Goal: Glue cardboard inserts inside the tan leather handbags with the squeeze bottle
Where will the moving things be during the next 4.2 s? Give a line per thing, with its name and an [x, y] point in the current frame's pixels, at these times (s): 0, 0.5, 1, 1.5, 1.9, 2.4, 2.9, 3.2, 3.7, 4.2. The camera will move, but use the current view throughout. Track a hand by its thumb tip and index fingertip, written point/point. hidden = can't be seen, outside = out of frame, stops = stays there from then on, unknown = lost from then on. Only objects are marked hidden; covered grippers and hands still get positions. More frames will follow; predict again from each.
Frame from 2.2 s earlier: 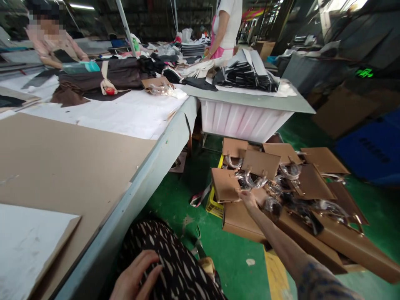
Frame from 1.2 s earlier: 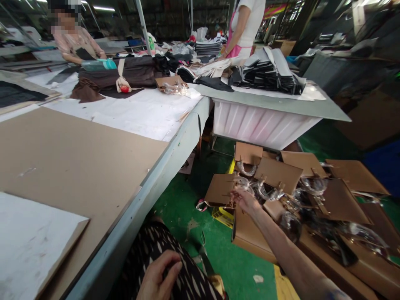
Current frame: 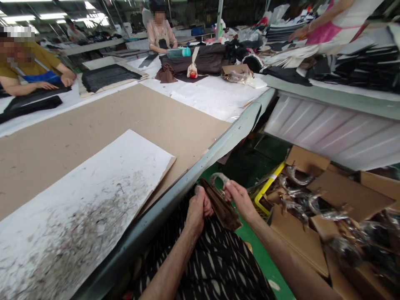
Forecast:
tan leather handbag: [220, 207] [239, 221] [246, 203] [246, 205] [237, 216] [236, 227] [244, 224] [249, 223] [237, 198] [253, 216]
tan leather handbag: [300, 238] [300, 238] [286, 224] [276, 213] [261, 206] [249, 219] [247, 211] [248, 212] [259, 236] [268, 219]
left hand: [202, 187]/[205, 206] [193, 197]/[190, 222] [217, 179]/[225, 176] [228, 184]/[232, 183] [241, 192]/[239, 190] [229, 189]/[233, 197] [228, 197]/[227, 218] [234, 205]/[228, 228] [235, 239]/[233, 263] [228, 196]/[232, 193]
right hand: [227, 183]/[226, 192] [267, 175]/[263, 179] unknown

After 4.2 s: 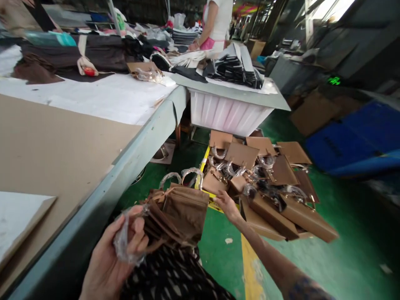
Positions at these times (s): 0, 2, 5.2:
tan leather handbag: [170, 220] [171, 215] [165, 242]
tan leather handbag: [267, 218] [249, 200] hidden
tan leather handbag: [309, 219] [309, 219] [196, 221]
left hand: [130, 219]/[138, 211] [144, 221]/[150, 218] [150, 220]/[152, 220]
right hand: [215, 198]/[217, 192] [245, 188]/[240, 188] [220, 224]/[209, 219]

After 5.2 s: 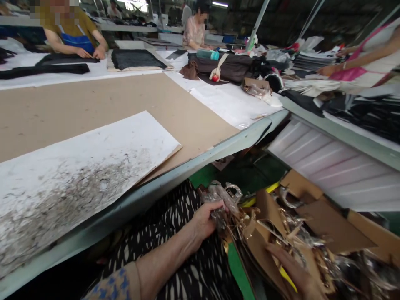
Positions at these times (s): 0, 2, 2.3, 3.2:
tan leather handbag: [228, 227] [253, 220] [254, 220] [225, 211]
tan leather handbag: hidden [271, 213] [268, 212] [242, 206]
left hand: [223, 201]/[224, 203] [228, 195]/[226, 197] [226, 197]/[224, 200] [221, 206]/[227, 210]
right hand: [285, 265]/[271, 249] [298, 230]/[293, 229] unknown

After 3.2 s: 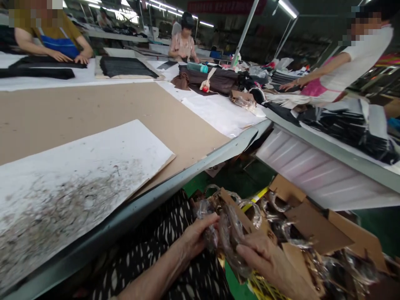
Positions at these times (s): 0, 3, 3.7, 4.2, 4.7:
tan leather handbag: [222, 221] [237, 222] [233, 228] hidden hidden
tan leather handbag: [238, 215] [247, 207] [239, 214] hidden hidden
tan leather handbag: hidden hidden [296, 218] [258, 231] [238, 216]
left hand: [218, 216]/[224, 220] [209, 211]/[211, 209] [209, 213]/[210, 215] [206, 211]/[210, 215] [208, 219]/[212, 213]

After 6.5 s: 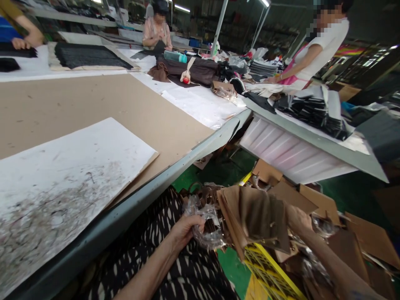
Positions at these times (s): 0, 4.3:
tan leather handbag: [241, 217] [130, 132]
left hand: [201, 217]/[198, 222] [206, 222]/[208, 219]

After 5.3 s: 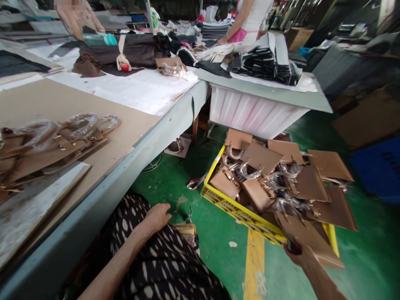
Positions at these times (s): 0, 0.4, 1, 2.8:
tan leather handbag: [308, 239] [303, 263] hidden [157, 139]
left hand: [168, 216]/[170, 216] [171, 214]/[170, 217] [155, 196]/[166, 202] [171, 172]/[177, 171]
right hand: [295, 233]/[290, 237] [309, 273]/[304, 268] [205, 213]/[202, 217] [237, 172]/[240, 165]

